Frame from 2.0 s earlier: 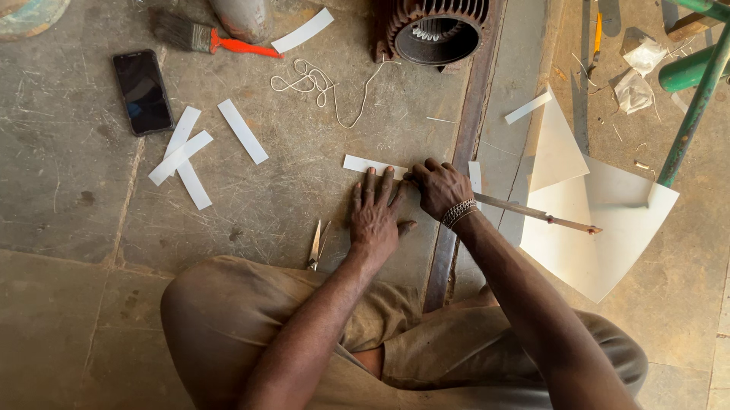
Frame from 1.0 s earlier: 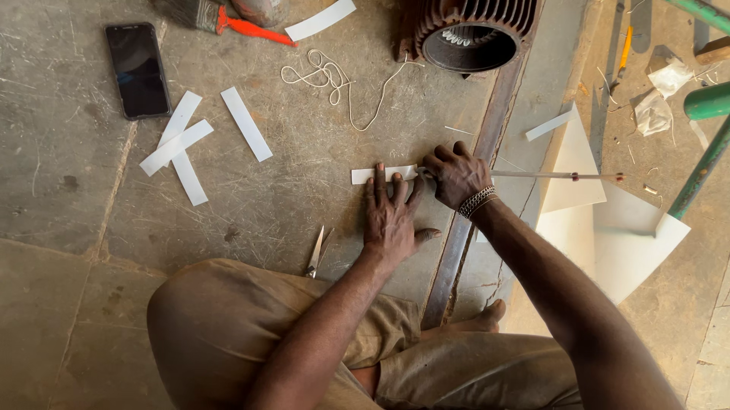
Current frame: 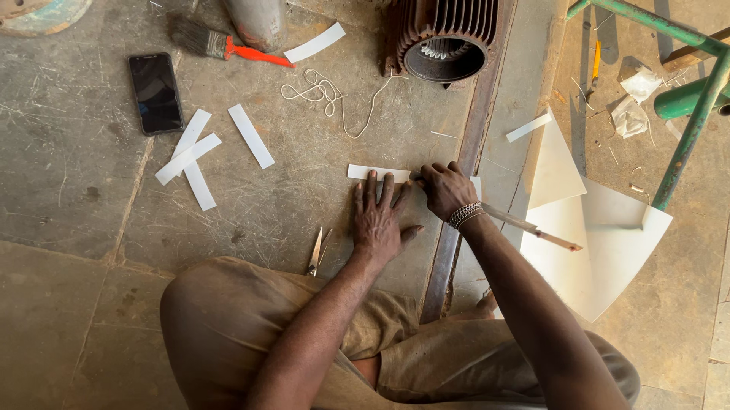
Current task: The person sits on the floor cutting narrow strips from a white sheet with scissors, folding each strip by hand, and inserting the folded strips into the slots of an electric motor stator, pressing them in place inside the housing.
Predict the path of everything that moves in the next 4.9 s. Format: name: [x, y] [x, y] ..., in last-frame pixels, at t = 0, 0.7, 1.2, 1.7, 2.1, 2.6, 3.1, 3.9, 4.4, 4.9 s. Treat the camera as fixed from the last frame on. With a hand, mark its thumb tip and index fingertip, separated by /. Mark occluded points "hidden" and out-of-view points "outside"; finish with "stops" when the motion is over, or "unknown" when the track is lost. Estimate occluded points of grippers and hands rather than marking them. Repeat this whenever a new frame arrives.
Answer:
white paper strip: [379, 173] [380, 171] [379, 172] [379, 171] [378, 172] [378, 170] [379, 170] [397, 179] [384, 195] [439, 197]
long flat metal blade: [497, 214] [496, 207] [504, 201] [501, 205] [498, 205] [498, 202] [501, 203] [475, 239] [467, 237] [467, 237]
left hand: [423, 229]/[407, 183] [424, 232]/[407, 179] [423, 233]/[405, 185] [423, 234]/[407, 184] [423, 233]/[401, 178] [421, 232]/[400, 177] [422, 234]/[401, 179] [395, 193]/[386, 173] [376, 157]/[373, 147] [414, 178]/[421, 169]
right hand: [420, 182]/[425, 179] [417, 174]/[422, 168] [417, 175]/[421, 170] [418, 188]/[417, 182] [418, 184]/[421, 180] [418, 184]/[421, 178] [417, 181]/[422, 175] [428, 181]/[440, 170] [394, 174]/[398, 163] [422, 178]/[420, 173]

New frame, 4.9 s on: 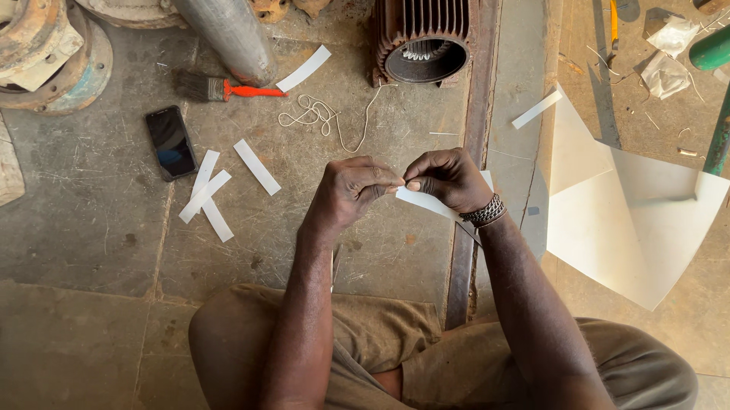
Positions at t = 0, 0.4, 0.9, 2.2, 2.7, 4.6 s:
white paper strip: [427, 202] [430, 203] [426, 193] [400, 85] [399, 73] hidden
left hand: [395, 188]/[400, 178] [396, 191]/[401, 181] [391, 190]/[397, 183] [396, 95]/[395, 80] [392, 93]/[393, 79] [395, 120]/[375, 101]
right hand: [410, 184]/[408, 180] [409, 191]/[403, 176] [400, 204]/[396, 180] [408, 55]/[410, 58] [411, 51]/[411, 57] [404, 60]/[413, 73]

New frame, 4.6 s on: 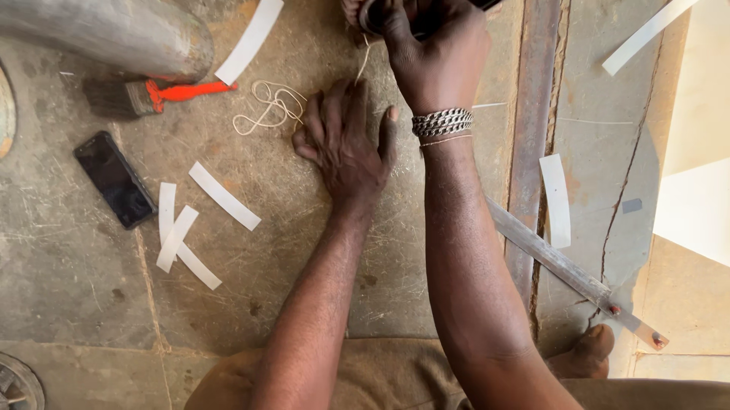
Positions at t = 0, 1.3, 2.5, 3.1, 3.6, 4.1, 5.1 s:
left hand: [395, 112]/[359, 81] [405, 110]/[370, 72] [377, 108]/[335, 80] [366, 114]/[332, 85] [374, 116]/[339, 87] [374, 116]/[335, 86] [385, 110]/[360, 81]
right hand: [393, 4]/[414, 24] [392, 14]/[407, 30] [366, 71]/[404, 27] [358, 83]/[395, 23] [357, 76]/[386, 20] [362, 78]/[384, 20] outside

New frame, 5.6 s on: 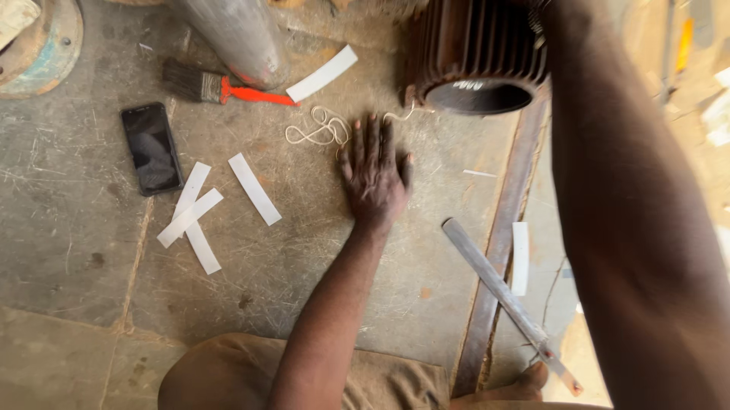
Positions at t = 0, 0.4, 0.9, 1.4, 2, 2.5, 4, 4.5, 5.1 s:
finned electric motor stator housing: [479, 143] [467, 179] [453, 222] [441, 240] [459, 318] [459, 307] [451, 231] [462, 181] [461, 156]
tangled white string: [323, 128] [325, 169] [318, 189] stops
left hand: [410, 154]/[386, 116] [360, 222]/[352, 207] [383, 243]/[367, 201] [429, 251]/[391, 202] outside/[387, 293] [451, 401]/[385, 288] [448, 317]/[470, 271] [479, 219]/[482, 139] [440, 139]/[440, 105]

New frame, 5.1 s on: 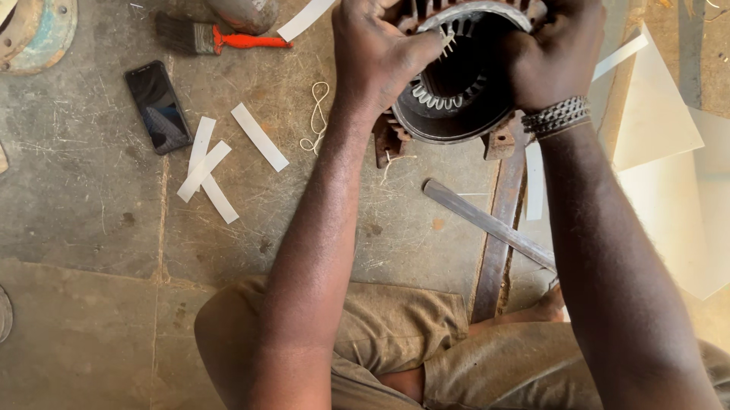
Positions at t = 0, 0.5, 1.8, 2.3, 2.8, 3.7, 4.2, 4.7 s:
finned electric motor stator housing: [456, 63] [466, 55] hidden hidden [458, 51] [450, 39] [460, 49] [459, 51]
left hand: [427, 38]/outside [422, 33]/[410, 4] unknown

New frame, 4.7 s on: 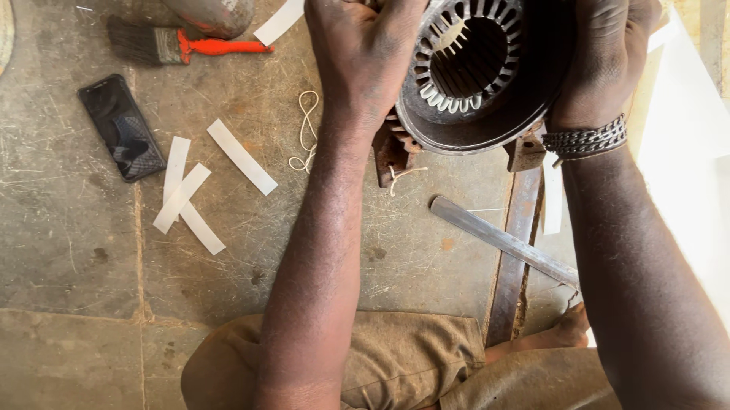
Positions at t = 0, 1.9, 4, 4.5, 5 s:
finned electric motor stator housing: [479, 63] [477, 77] [484, 54] [513, 9] outside
right hand: [609, 2]/outside [578, 34]/[577, 17] outside outside unknown

